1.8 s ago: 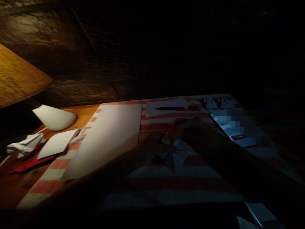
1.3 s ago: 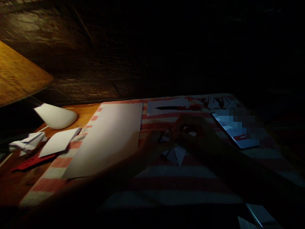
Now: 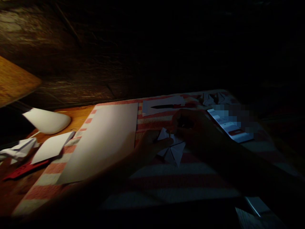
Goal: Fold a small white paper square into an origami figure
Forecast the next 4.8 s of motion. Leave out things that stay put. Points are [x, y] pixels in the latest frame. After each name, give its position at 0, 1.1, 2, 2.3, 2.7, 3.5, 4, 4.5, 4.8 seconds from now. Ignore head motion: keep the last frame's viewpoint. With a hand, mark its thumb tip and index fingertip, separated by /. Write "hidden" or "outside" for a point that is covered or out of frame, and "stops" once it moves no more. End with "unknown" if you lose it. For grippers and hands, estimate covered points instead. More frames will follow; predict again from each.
white folded origami paper: [171, 146] [171, 148] [170, 143] [169, 143] [169, 145] [168, 145] [170, 146] [167, 136] [166, 137]
left hand: [174, 141]/[167, 145] [174, 143]/[168, 147] [173, 140]/[169, 142] [173, 140]/[168, 143] [174, 142]/[169, 143] [174, 143]/[166, 149] [174, 146]/[166, 152] [171, 136]/[164, 139] [170, 138]/[167, 135]
right hand: [175, 132]/[175, 129] [177, 117]/[180, 123] [168, 134]/[171, 134] [168, 134]/[172, 135] [169, 134]/[174, 138] [171, 140]/[177, 142] [170, 143]/[179, 143] [168, 129]/[177, 132] [168, 129]/[175, 131]

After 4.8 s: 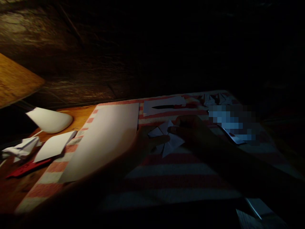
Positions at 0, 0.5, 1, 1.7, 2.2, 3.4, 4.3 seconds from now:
white folded origami paper: [167, 137] [168, 149] [170, 152] [168, 148] [168, 147] [172, 149] [169, 146]
left hand: [171, 138]/[167, 135] [173, 152]/[168, 147] unknown
right hand: [169, 129]/[176, 132] [173, 139]/[170, 134] [169, 138]/[170, 139] [169, 134]/[170, 136] [169, 134]/[170, 135] [169, 136]/[176, 125] [168, 136]/[170, 137]

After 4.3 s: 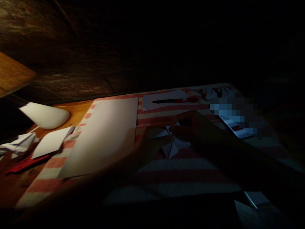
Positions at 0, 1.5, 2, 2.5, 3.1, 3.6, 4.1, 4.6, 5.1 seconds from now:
white folded origami paper: [170, 141] [174, 144] [178, 141] [173, 137] [169, 133] [168, 141] [164, 140] [164, 139] [161, 131]
left hand: [175, 138]/[173, 141] [175, 137]/[166, 147] [177, 136]/[165, 150] [175, 135]/[166, 145] [170, 136]/[168, 141] [172, 137]/[166, 142] [170, 136]/[163, 139] [169, 134]/[162, 140] [168, 134]/[161, 139]
right hand: [169, 131]/[171, 132] [170, 132]/[172, 130] [173, 120]/[173, 117] [170, 132]/[171, 127] [171, 135]/[173, 134] [172, 138]/[172, 142] [168, 141]/[173, 142] [169, 142]/[170, 141] [169, 144]/[175, 145]

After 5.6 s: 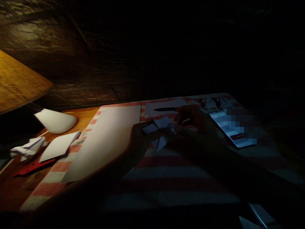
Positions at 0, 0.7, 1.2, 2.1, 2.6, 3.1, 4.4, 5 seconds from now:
white folded origami paper: [160, 130] [167, 136] [163, 127] [167, 138] [168, 140] [161, 127] stops
left hand: [165, 131]/[165, 129] [172, 139]/[169, 132] [167, 131]/[165, 129] [171, 145]/[167, 142] [168, 146]/[161, 145] [165, 131]/[163, 131] [168, 133]/[165, 131] [169, 133]/[164, 135]
right hand: [172, 130]/[176, 116] [170, 130]/[174, 133] [165, 135]/[166, 131] [169, 135]/[173, 125] [168, 136]/[173, 127] [167, 138]/[167, 128] [164, 145]/[163, 142] [163, 146]/[162, 143]

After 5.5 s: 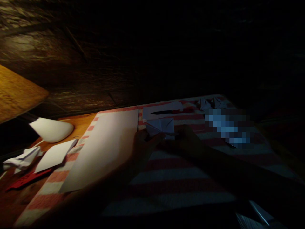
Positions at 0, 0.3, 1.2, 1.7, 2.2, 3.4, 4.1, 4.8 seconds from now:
white folded origami paper: [161, 128] [161, 129] [160, 132] [160, 134] [166, 149] [166, 148] [165, 147] [168, 148]
left hand: [164, 134]/[162, 134] [164, 135]/[162, 135] [163, 133]/[163, 132] [164, 136]/[162, 136] [172, 151]/[167, 147] [169, 149]/[167, 146] [170, 148]/[167, 144] [172, 148]/[169, 144]
right hand: [161, 147]/[162, 144] [160, 146]/[162, 144] [159, 149]/[158, 145] [165, 139]/[163, 134] [169, 139]/[172, 137] [172, 135]/[175, 134] [168, 133]/[173, 138] [172, 137]/[175, 139]

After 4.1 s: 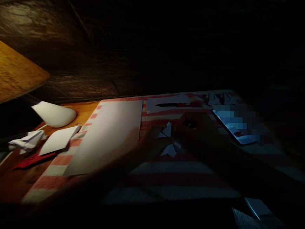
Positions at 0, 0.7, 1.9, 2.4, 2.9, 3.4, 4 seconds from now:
white folded origami paper: [169, 140] [173, 140] [174, 142] [175, 143] [175, 147] [173, 143] [170, 143]
left hand: [174, 141]/[172, 137] [178, 141]/[174, 137] [177, 145]/[172, 143] [180, 147]/[172, 143] [175, 144]/[164, 144] [179, 144]/[177, 136] [175, 138]/[174, 132]
right hand: [174, 125]/[178, 131] [178, 129]/[182, 132] [178, 129]/[182, 131] [178, 130]/[181, 132] [177, 128]/[181, 132] [177, 127]/[180, 132] [177, 130]/[177, 129]

